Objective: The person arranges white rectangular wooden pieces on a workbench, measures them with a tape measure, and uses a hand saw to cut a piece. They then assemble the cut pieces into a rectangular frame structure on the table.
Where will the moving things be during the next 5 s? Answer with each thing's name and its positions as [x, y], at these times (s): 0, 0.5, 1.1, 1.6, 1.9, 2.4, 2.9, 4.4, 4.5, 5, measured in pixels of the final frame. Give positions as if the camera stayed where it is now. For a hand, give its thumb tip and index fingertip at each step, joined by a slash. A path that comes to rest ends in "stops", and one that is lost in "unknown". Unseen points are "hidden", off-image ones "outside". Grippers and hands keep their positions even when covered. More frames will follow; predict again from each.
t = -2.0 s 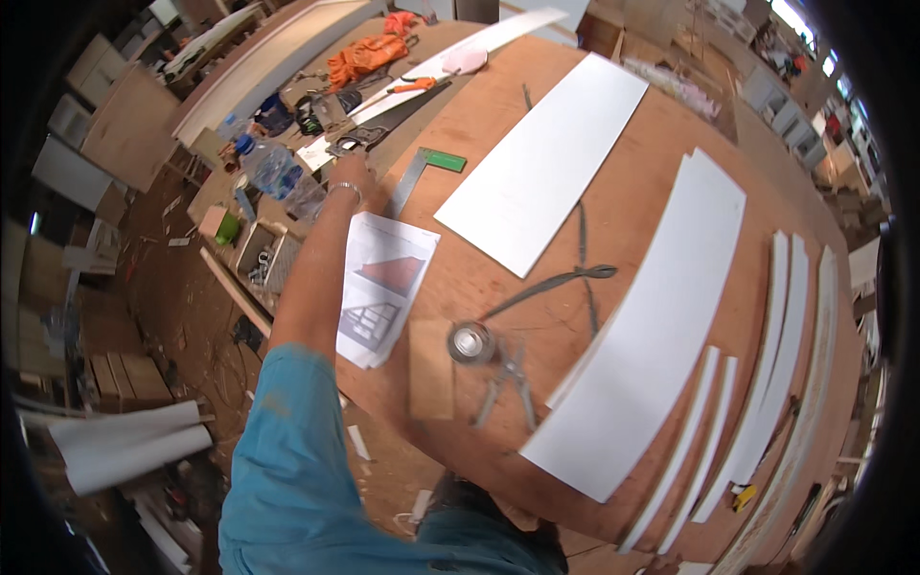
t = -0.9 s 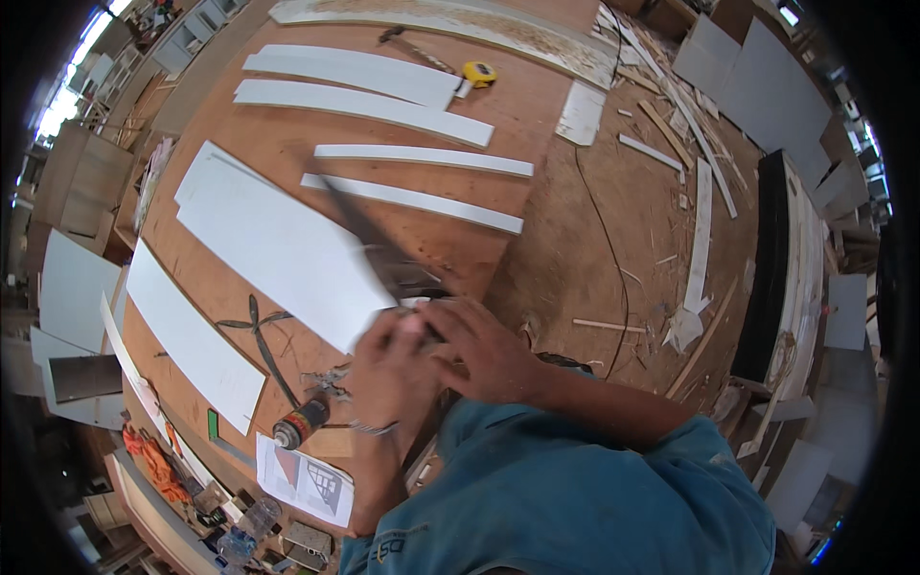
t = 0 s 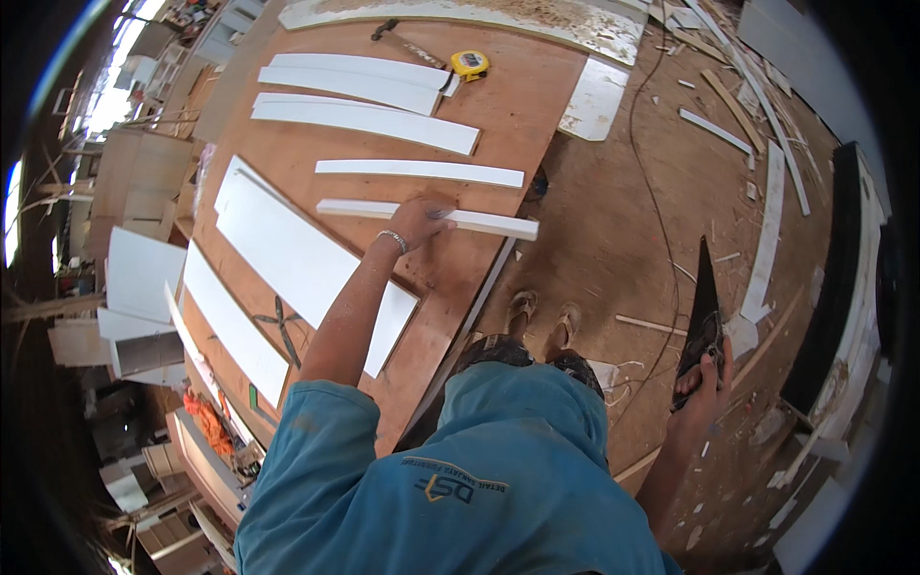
hand saw: [701, 328] [655, 300] [624, 286] [545, 280] [350, 141] [373, 191] stops
narrow white wooden strip: [427, 216] [433, 215] [429, 214] [444, 231] [416, 264] [429, 284] [450, 240] [434, 268] [435, 265] [419, 258]
left hand: [449, 224]/[448, 207] [439, 223]/[442, 201] [451, 221]/[452, 202] [456, 242]/[460, 222] [465, 282]/[475, 265] [469, 293]/[458, 269] [481, 262]/[476, 233] [472, 256]/[470, 230] stops
right hand: [708, 356]/[722, 335] [669, 337]/[684, 314] [639, 325]/[654, 302] [497, 313]/[488, 279] [388, 205]/[376, 203] [496, 246]/[506, 237] [533, 281]/[552, 285] [526, 275]/[542, 286] [539, 269]/[552, 276] [525, 311]/[525, 323]

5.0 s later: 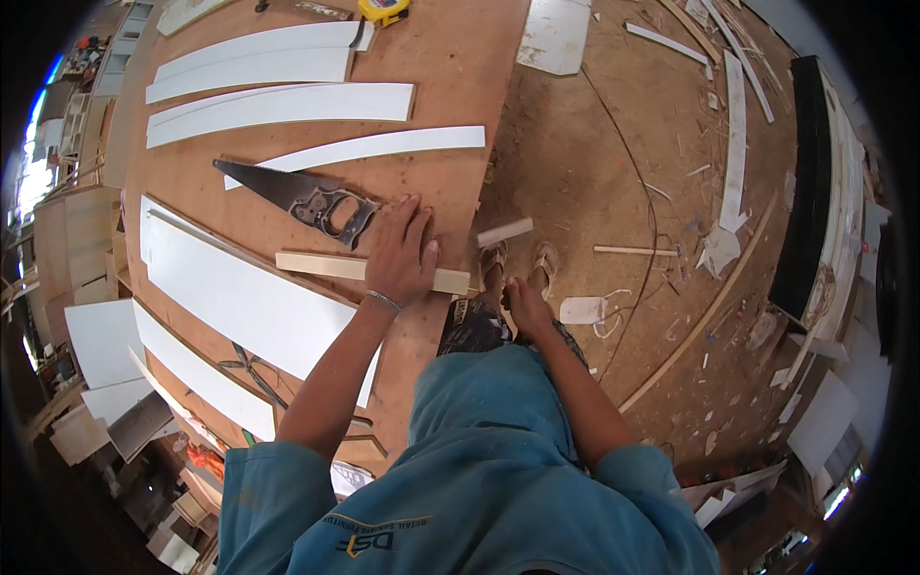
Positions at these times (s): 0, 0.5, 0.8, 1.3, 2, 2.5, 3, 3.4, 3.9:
narrow white wooden strip: [374, 270] [276, 243] [210, 428] [287, 386] hidden hidden [284, 383] stops
small white wooden offcut: [505, 231] [505, 231] [505, 231] [505, 231] [553, 217] [562, 229] [496, 247] [347, 298] [367, 39]
wide white panel: [252, 306] [252, 306] [252, 306] [252, 306] hidden hidden [250, 301] [244, 288] [211, 283]
left hand: [434, 243]/[426, 212] [284, 278]/[245, 255] [220, 414]/[220, 428] [246, 349]/[228, 366] [245, 381]/[230, 380] [260, 388]/[257, 385] [311, 352]/[313, 379] [317, 344]/[317, 363] [293, 326]/[275, 321]
right hand: [508, 281]/[509, 291] [575, 298]/[577, 305] [579, 283]/[582, 291] [570, 247]/[574, 250] [544, 223]/[555, 230] [550, 229]/[554, 227] [496, 258]/[491, 236] [364, 281]/[371, 260] [380, 61]/[385, 22]

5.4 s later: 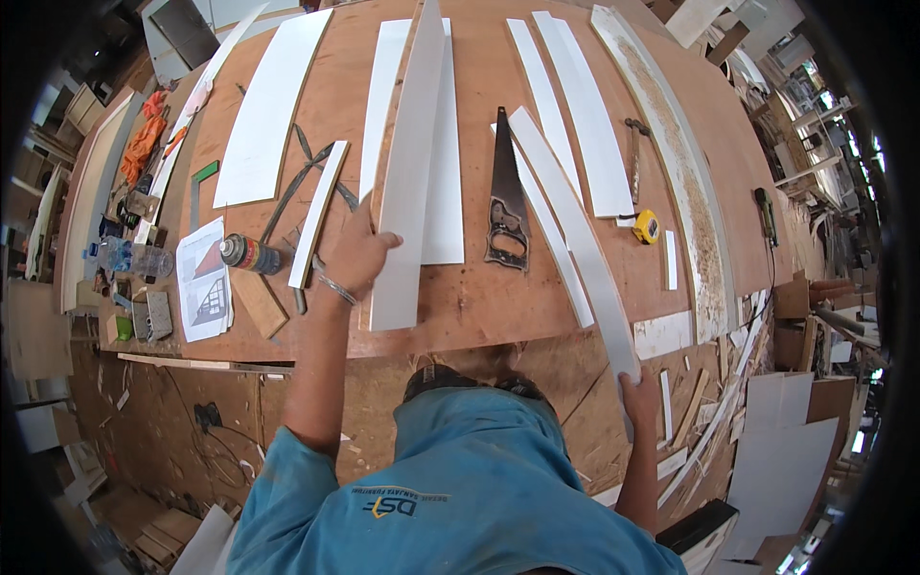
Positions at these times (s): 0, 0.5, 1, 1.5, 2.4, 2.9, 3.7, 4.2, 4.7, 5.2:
hand saw: [506, 198] [506, 198] [506, 198] [506, 198] [493, 196] [558, 198] [559, 140] [559, 140] hidden hidden
narrow white wooden strip: [318, 213] [318, 213] [318, 213] [318, 213] [318, 213] [318, 213] [317, 203] [332, 202] [159, 250] [165, 173]
wide white panel: [408, 165] [435, 161] [476, 178] [482, 177] [499, 170] [491, 147] [503, 170] [493, 162] [503, 155] [531, 145]
long white slat: [582, 244] [564, 335] [409, 309] [369, 314] [343, 328] stops
metal snips: [298, 280] [298, 280] [298, 280] [298, 280] [298, 280] [298, 280] [298, 280] [239, 279] [186, 277] [173, 211]
left hand: [397, 237]/[386, 194] [417, 172]/[403, 165] [470, 219]/[453, 189] [487, 239]/[468, 195] [496, 250]/[472, 199] [504, 241]/[481, 194] [351, 268]/[310, 251] [341, 275]/[314, 266] [209, 300]/[201, 303] [202, 235]/[176, 232]
right hand: [623, 372]/[632, 372] [667, 392]/[674, 395] [496, 314]/[498, 294] [515, 325]/[515, 290] [503, 281]/[501, 258] [554, 268]/[554, 242] [527, 196]/[532, 154] [529, 203]/[537, 155] [549, 215]/[555, 170] [578, 219]/[592, 181]

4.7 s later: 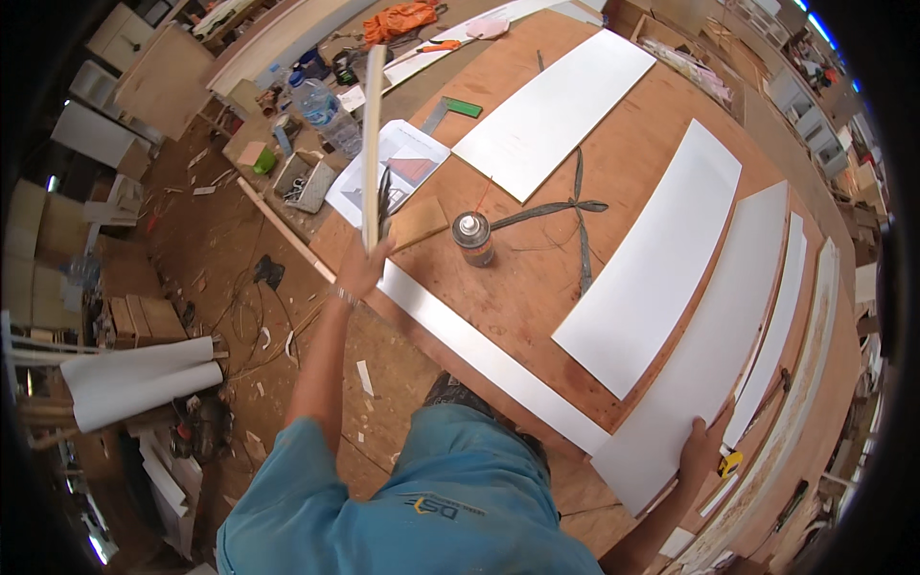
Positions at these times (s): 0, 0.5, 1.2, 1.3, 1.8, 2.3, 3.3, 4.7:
narrow white wooden strip: [372, 144] [421, 67] stops
metal snips: [387, 198] [409, 100] stops
printed paper drawing: [391, 170] [391, 170] [405, 173] [407, 173] [344, 191] [255, 133] [299, 108] [299, 108]
small brown wooden board: [417, 224] [417, 224] [417, 224] [417, 224] [417, 224] [417, 224] [282, 143] hidden
spray can: [473, 239] [473, 239] [473, 239] [473, 239] [473, 239] [473, 239] [473, 239] [390, 72]
left hand: [394, 240]/[378, 228] [417, 159]/[390, 131] [371, 193]/[340, 198] [368, 198]/[331, 197] [283, 212]/[283, 205] [219, 169]/[218, 182] [301, 155]/[268, 158] [410, 80]/[377, 79]
right hand: [701, 425]/[731, 395] [712, 441]/[740, 421] [711, 435]/[738, 412] [711, 435]/[738, 411] [703, 435]/[732, 411] [706, 429]/[736, 408] [709, 435]/[737, 417] [694, 446]/[724, 427]

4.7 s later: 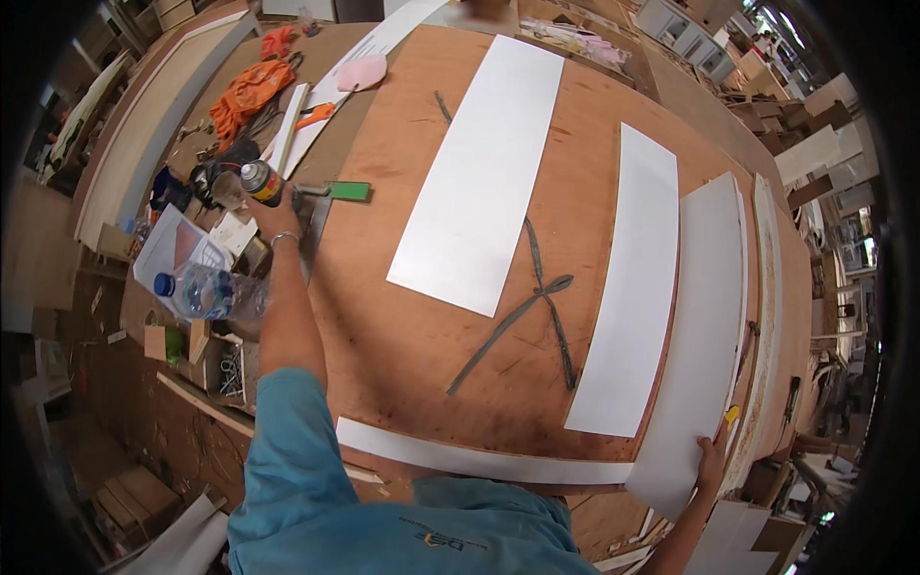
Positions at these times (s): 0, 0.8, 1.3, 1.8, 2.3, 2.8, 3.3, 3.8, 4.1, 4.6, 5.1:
wide white panel: [697, 345] [701, 340] [697, 343] [699, 348] [698, 351] [698, 365] [695, 361] [695, 365] [696, 361] [696, 369] [698, 372]
wide white panel: [632, 280] [632, 280] [632, 280] [632, 280] [632, 280] [628, 295] [641, 305] [384, 361] [367, 325] [400, 328] [404, 314]
wide white panel: [482, 172] [482, 172] [482, 172] [509, 180] [525, 167] stops
spray can: [264, 185] [308, 134] [320, 135] stops
left hand: [291, 181]/[250, 191] [325, 146]/[290, 140] [413, 221]/[366, 196] [499, 288]/[466, 243] [584, 383]/[556, 356] [588, 381]/[570, 375] [627, 381]/[615, 358] [355, 461]/[337, 425] [334, 434]/[322, 401] [390, 395]/[362, 366] [699, 391]/[691, 364]
right hand: [703, 443]/[721, 414] [703, 446]/[717, 418] [699, 445]/[713, 417] [699, 437]/[712, 412] [693, 428]/[705, 403] [687, 429]/[695, 408] [700, 425]/[706, 398] [703, 424]/[711, 396] [702, 423]/[712, 395] [690, 418]/[705, 395] [688, 432]/[693, 417]

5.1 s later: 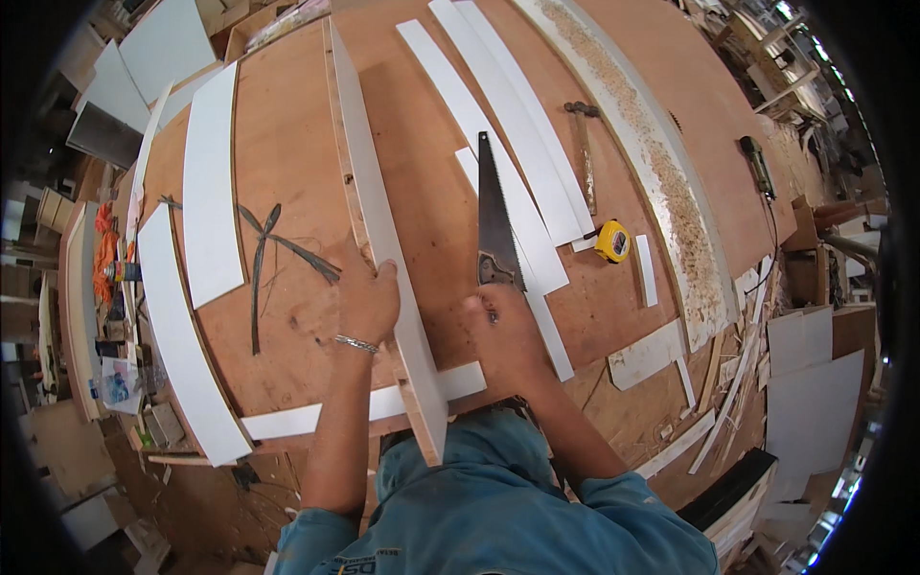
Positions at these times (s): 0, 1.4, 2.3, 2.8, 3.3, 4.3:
hand saw: [494, 230] [642, 247] stops
narrow white wooden strip: [528, 280] [512, 235] [665, 191] stops
wide white panel: [374, 237] [376, 231] [370, 216] [349, 218] [339, 199] [405, 215]
long white slat: [489, 144] [489, 144] [474, 126] [442, 128] [381, 171] [269, 173]
left hand: [388, 258]/[360, 235] [394, 257]/[354, 229] [379, 268]/[353, 229] [373, 283]/[337, 250] [379, 299]/[338, 257] [230, 286]/[213, 300]
right hand: [464, 310]/[479, 283] [563, 329]/[581, 312] [491, 201]/[506, 174] [476, 190]/[477, 172] [464, 200]/[458, 187] [400, 160]/[376, 118]

